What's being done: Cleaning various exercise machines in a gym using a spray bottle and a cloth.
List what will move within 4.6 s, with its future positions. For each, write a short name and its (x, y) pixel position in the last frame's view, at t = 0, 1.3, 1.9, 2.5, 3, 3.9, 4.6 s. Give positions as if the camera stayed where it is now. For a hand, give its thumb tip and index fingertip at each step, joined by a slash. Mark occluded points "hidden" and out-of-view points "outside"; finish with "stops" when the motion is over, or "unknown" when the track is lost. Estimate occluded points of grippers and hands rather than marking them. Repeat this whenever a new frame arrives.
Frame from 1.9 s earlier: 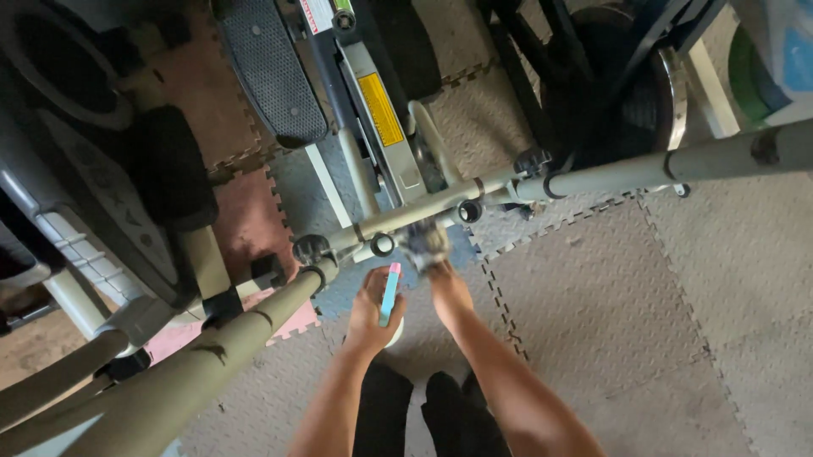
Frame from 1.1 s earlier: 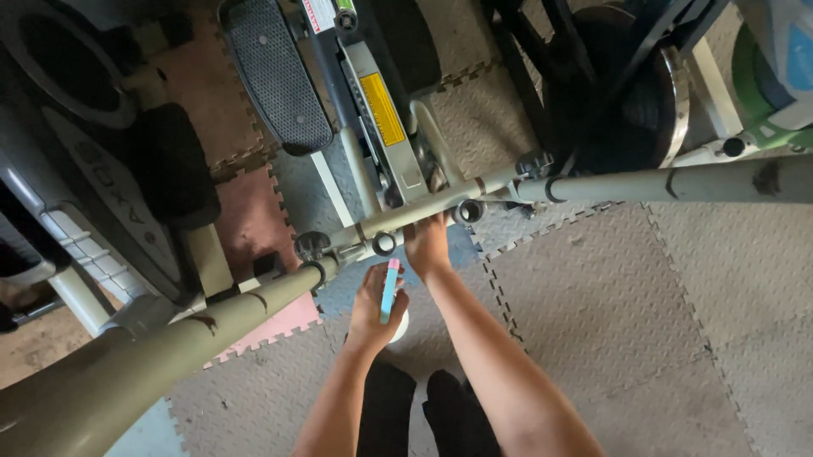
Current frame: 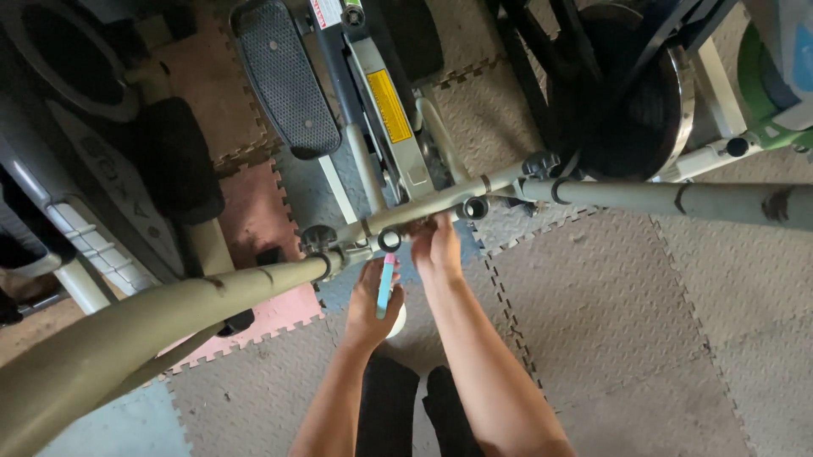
gray and white cleaning cloth: (424, 230) (435, 216) (429, 242) (441, 229) (438, 219) (436, 262) hidden
right hand: (435, 209)/(424, 201) (426, 210)/(428, 196) (443, 231)/(439, 227) (437, 242)/(439, 228) (437, 228)/(432, 214) (454, 257)/(451, 254) (416, 201)/(414, 190)

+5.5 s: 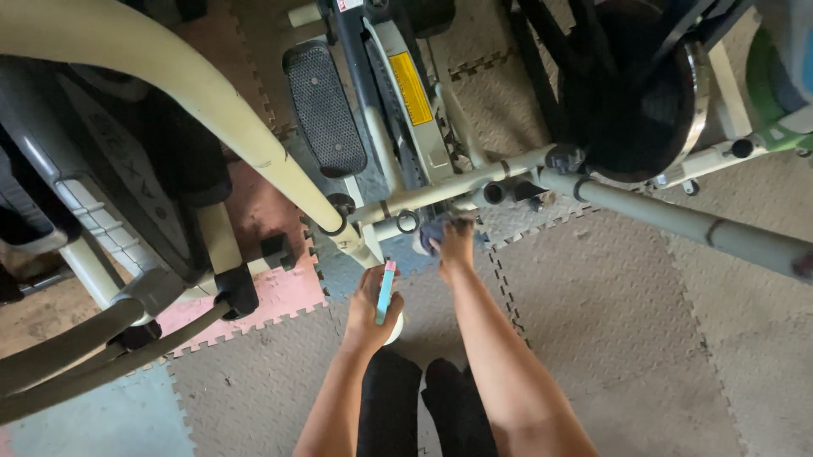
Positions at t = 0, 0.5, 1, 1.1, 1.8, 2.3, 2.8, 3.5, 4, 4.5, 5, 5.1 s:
white spray bottle with blue and pink trigger: (386, 302) (410, 326) (428, 411) (424, 428) outside outside outside hidden outside outside outside outside
gray and white cleaning cloth: (437, 234) (450, 266) (464, 332) (454, 354) outside outside hidden hidden hidden hidden hidden hidden
left hand: (394, 293)/(393, 269) (421, 324)/(420, 291) (445, 387)/(437, 361) (442, 399)/(434, 376) outside outside outside unknown
right hand: (449, 222)/(457, 212) (471, 271)/(462, 263) (489, 339)/(469, 322) (480, 364)/(455, 342) outside/(218, 451) outside unknown

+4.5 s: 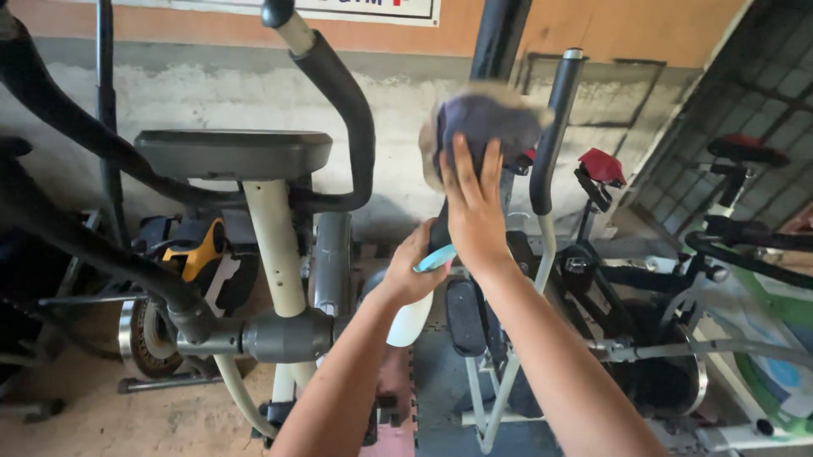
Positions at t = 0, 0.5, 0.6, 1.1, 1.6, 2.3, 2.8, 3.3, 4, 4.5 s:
white spray bottle with blue and pink trigger: (415, 302) (415, 298) (416, 297) (418, 299) (432, 301) (437, 305) (433, 308) (434, 306) (408, 327) (347, 372)
gray and white cleaning cloth: (483, 129) outside outside (486, 143) (502, 94) (452, 98) (454, 208) (504, 137) (477, 195) (440, 269)
left hand: (448, 262)/(436, 218) (447, 254)/(436, 214) (446, 255)/(435, 214) (447, 260)/(436, 215) (454, 261)/(446, 217) (457, 266)/(443, 223) (457, 271)/(443, 229) (462, 268)/(448, 223) (430, 297)/(419, 244) (359, 346)/(345, 300)
right hand: (458, 189)/(446, 153) (483, 34)/outside (491, 10)/outside (464, 194)/(451, 161) (498, 102)/(517, 72) (510, 39)/(476, 55) (485, 207)/(462, 213) (465, 163)/(465, 133) (447, 222)/(444, 198) (411, 296)/(398, 270)

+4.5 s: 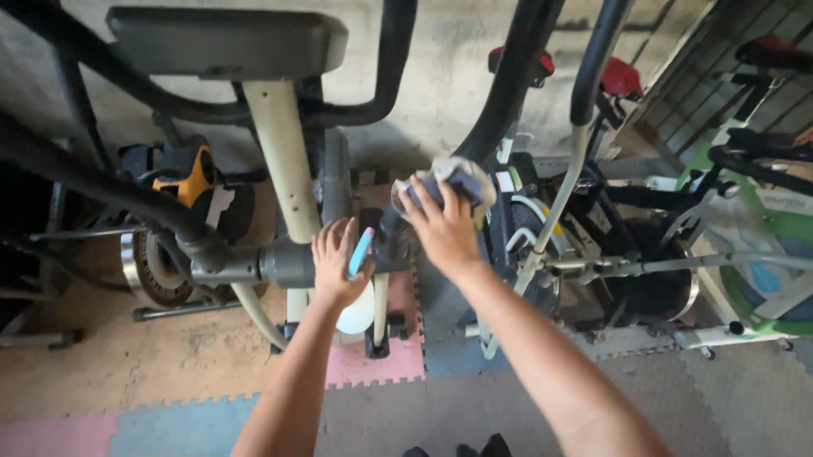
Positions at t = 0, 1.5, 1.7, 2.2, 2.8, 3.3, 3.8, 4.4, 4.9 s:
white spray bottle with blue and pink trigger: (356, 287) (321, 321) (321, 319) (337, 316) (337, 317) (333, 309) (335, 302) (337, 300) (327, 311)
gray and white cleaning cloth: (451, 188) (451, 151) (467, 163) (440, 195) (392, 205) (389, 219) (406, 249) (414, 245) (405, 231)
left hand: (366, 263)/(352, 218) (342, 292)/(346, 260) (342, 290)/(347, 259) (353, 285)/(351, 252) (351, 292)/(343, 253) (351, 292)/(346, 251) (354, 285)/(351, 241) (362, 277)/(367, 249) (354, 288)/(352, 244)
right hand: (419, 215)/(406, 188) (449, 175)/(431, 163) (431, 167)/(438, 159) (382, 186)/(397, 183) (398, 221)/(393, 217) (365, 236)/(373, 224) (395, 276)/(392, 266) (434, 229)/(431, 217) (405, 208)/(397, 218)

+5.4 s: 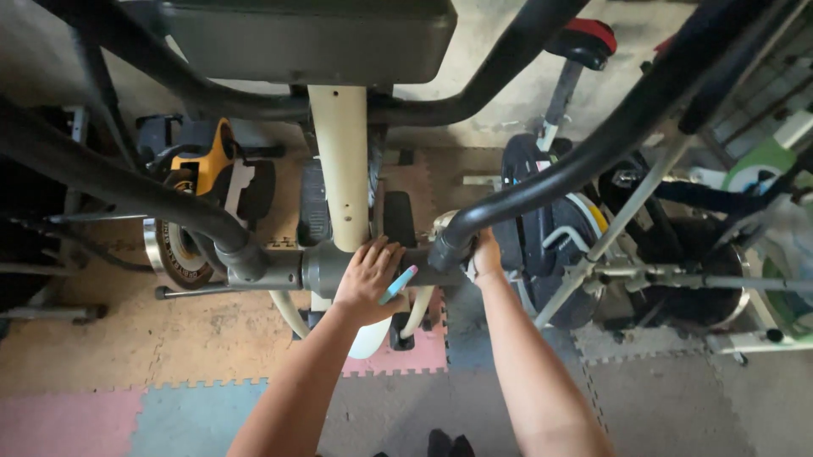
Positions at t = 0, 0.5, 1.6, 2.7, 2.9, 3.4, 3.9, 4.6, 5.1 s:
white spray bottle with blue and pink trigger: (377, 320) (381, 319) (353, 329) (355, 327) (353, 327) (349, 326) (351, 324) (353, 342) (363, 334)
gray and white cleaning cloth: (455, 239) (464, 268) (402, 247) (422, 265) (460, 305) (475, 270) (435, 278) (405, 253) (399, 229)
left hand: (403, 298)/(400, 248) (410, 300)/(406, 242) (373, 310)/(376, 293) (375, 307)/(380, 286) (374, 306)/(378, 288) (371, 304)/(373, 286) (372, 307)/(375, 280) (376, 314)/(374, 292) (383, 314)/(387, 291)
right hand: (475, 217)/(448, 225) (477, 263)/(482, 256) (421, 272)/(412, 241) (421, 293)/(416, 257) (465, 323)/(455, 305) (475, 266)/(481, 249) (418, 283)/(438, 269) (377, 269)/(385, 239) (395, 227)/(400, 229)

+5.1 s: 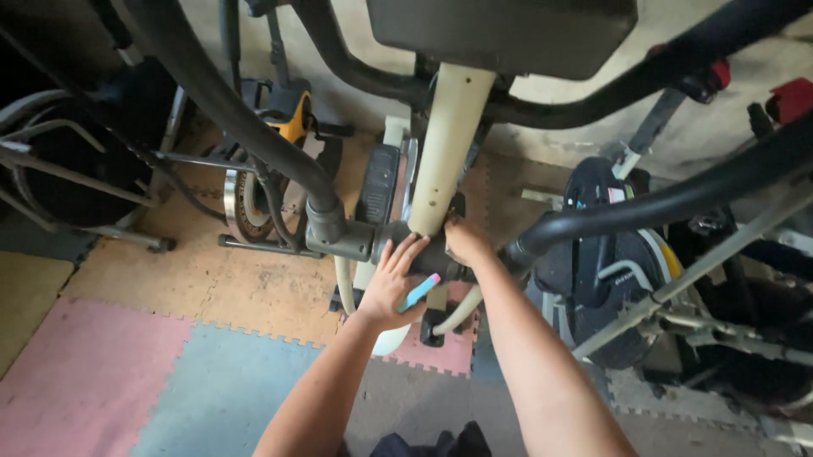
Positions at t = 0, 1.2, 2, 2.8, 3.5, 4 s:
white spray bottle with blue and pink trigger: (399, 320) (339, 314) (379, 316) (381, 312) (355, 308) (319, 281)
gray and white cleaning cloth: (452, 226) (416, 302) (429, 217) (401, 218) (417, 261) (464, 272)
left hand: (422, 305)/(431, 284) (359, 302)/(366, 277) (397, 298)/(399, 269) (393, 298)/(388, 277) (363, 289)/(363, 268) (331, 262)/(334, 238)
right hand: (450, 224)/(454, 227) (408, 310)/(412, 287) (407, 231)/(417, 214) (383, 232)/(387, 225) (417, 288)/(400, 286) (461, 300)/(449, 295)

